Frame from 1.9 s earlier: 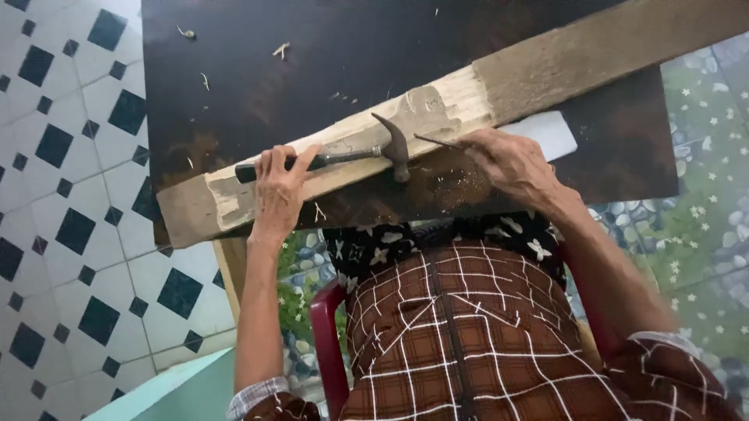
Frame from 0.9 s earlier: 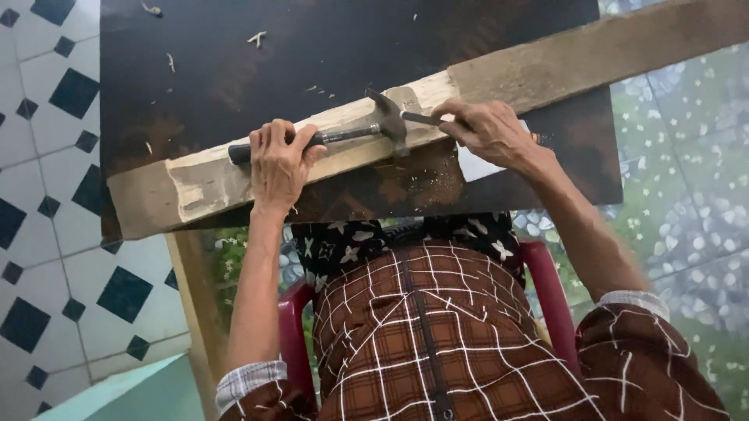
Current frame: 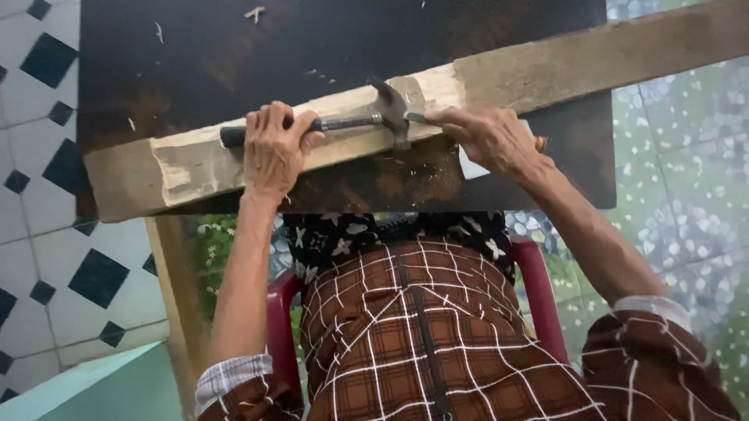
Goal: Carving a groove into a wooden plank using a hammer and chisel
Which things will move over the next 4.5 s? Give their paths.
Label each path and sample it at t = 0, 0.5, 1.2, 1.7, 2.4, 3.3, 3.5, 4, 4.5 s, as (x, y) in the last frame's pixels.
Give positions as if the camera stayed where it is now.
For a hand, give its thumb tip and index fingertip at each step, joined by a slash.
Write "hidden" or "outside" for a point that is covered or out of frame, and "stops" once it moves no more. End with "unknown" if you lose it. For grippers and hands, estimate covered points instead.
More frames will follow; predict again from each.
chisel with wooden handle: (476, 131) (471, 139) (466, 137) (466, 149) (482, 113) (478, 101) (483, 105) (476, 119) (478, 121)
right hand: (447, 130)/(432, 125) (443, 136)/(428, 127) (439, 134)/(424, 121) (444, 145)/(427, 130) (441, 108)/(435, 95) (437, 104)/(425, 102) (445, 101)/(424, 103) (436, 115)/(422, 119) (442, 120)/(419, 117)

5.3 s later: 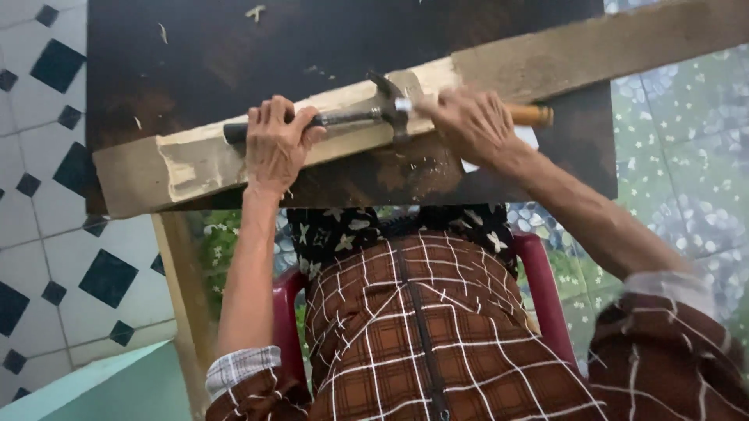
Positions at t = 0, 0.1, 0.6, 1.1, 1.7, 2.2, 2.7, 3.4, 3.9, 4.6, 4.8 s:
chisel with wooden handle: (474, 111) (475, 115) (473, 115) (478, 108) (479, 107) (477, 98) (479, 109) (476, 99) (473, 105) (473, 115) (473, 128)
right hand: (430, 109)/(427, 106) (426, 114)/(420, 108) (436, 117)/(415, 109) (434, 103)/(424, 102) (445, 111)/(422, 107) (442, 97)/(419, 95) (443, 110)/(422, 109) (434, 100)/(427, 98) (437, 106)/(415, 106) (436, 115)/(418, 105) (437, 119)/(421, 112)

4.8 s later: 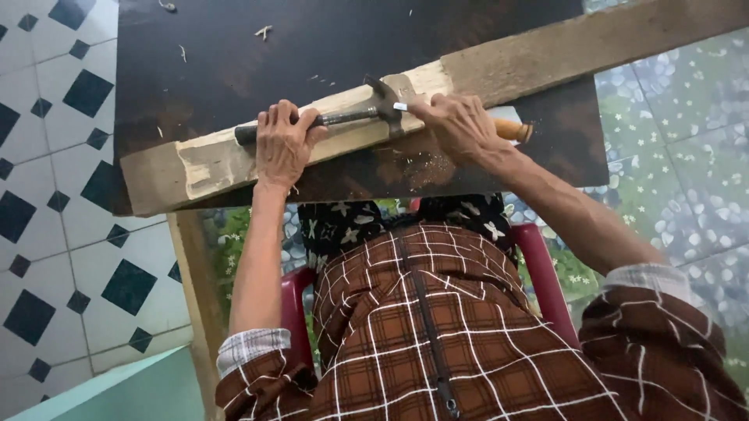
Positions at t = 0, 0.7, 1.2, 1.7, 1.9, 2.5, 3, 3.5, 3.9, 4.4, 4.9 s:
chisel with wooden handle: (463, 119) (466, 103) (460, 102) (464, 97) (464, 103) (462, 105) (458, 95) (462, 100) (462, 89) (462, 104) (463, 94)
right hand: (430, 113)/(414, 108) (427, 99)/(412, 94) (413, 105)/(416, 104) (418, 102)/(423, 106) (417, 110)/(420, 112) (423, 116)/(414, 114) (414, 95)/(421, 102) (415, 102)/(423, 109) (416, 92)/(423, 94) (417, 109)/(421, 112) (417, 93)/(425, 97)

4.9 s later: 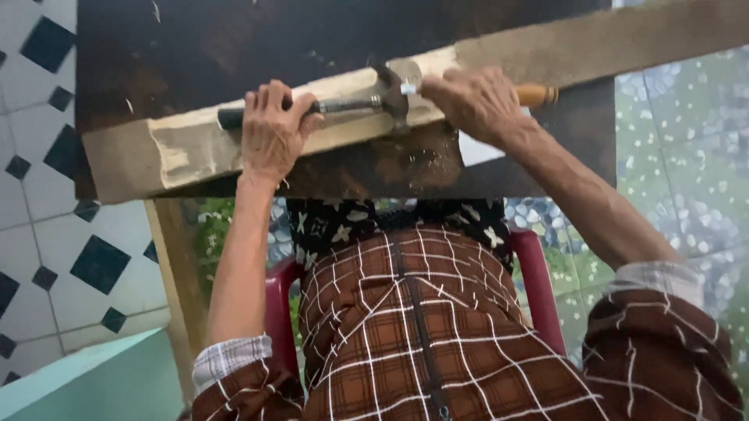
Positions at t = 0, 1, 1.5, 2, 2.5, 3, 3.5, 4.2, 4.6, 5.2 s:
chisel with wooden handle: (480, 92) (477, 97) (470, 90) (464, 115) (469, 112) (468, 114) (476, 119) (473, 103) (470, 108) (469, 107)
right hand: (430, 86)/(438, 92) (426, 96)/(431, 99) (421, 89)/(426, 92) (428, 112)/(419, 108) (422, 110)/(419, 101) (422, 108)/(414, 100) (434, 115)/(419, 108) (429, 99)/(417, 99) (429, 101)/(428, 106) (427, 102)/(420, 98)

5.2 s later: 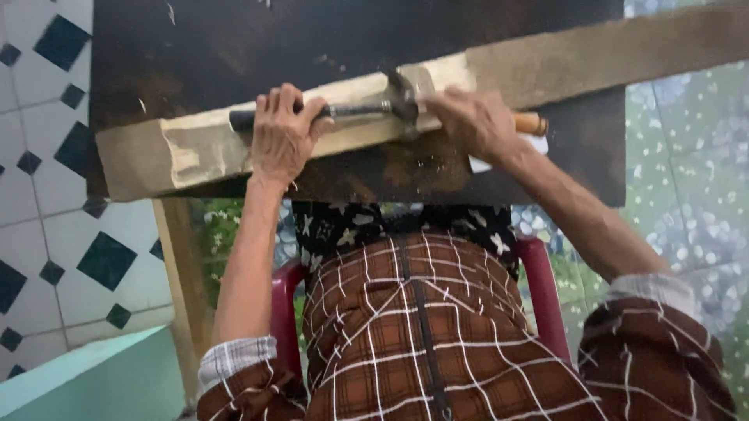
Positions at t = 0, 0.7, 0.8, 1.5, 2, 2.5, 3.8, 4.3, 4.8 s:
claw hammer with black grip: (334, 110) (332, 111) (332, 111) (333, 109) (333, 111) (332, 110) (347, 121) (349, 116) (350, 114)
chisel with wooden handle: (477, 112) (480, 118) (483, 111) (479, 106) (477, 130) (480, 111) (519, 173) (497, 120) (495, 124)
left hand: (334, 124)/(316, 105) (336, 121)/(314, 112) (336, 120)/(316, 110) (333, 123)/(315, 105) (337, 121)/(315, 111) (336, 119)/(315, 109) (345, 138)/(336, 120) (346, 125)/(334, 109) (351, 121)/(332, 107)
right hand: (435, 106)/(428, 102) (444, 121)/(425, 116) (446, 112)/(425, 107) (439, 97)/(429, 97) (434, 137)/(416, 129) (436, 110)/(429, 106) (487, 151)/(483, 135) (447, 113)/(434, 112) (452, 118)/(436, 113)

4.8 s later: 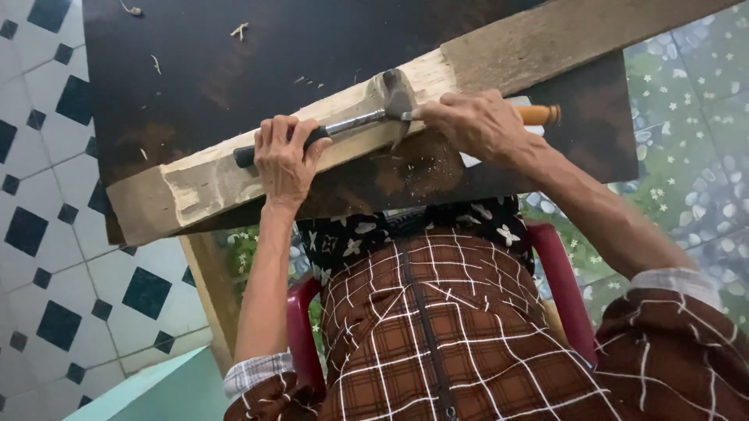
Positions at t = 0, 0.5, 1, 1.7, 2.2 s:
chisel with wooden handle: (481, 116) (481, 114) (482, 99) (482, 114) (475, 103)
right hand: (435, 116)/(419, 113) (430, 115)/(419, 120) (435, 100)/(418, 101) (441, 120)/(422, 119) (429, 108)/(420, 108)

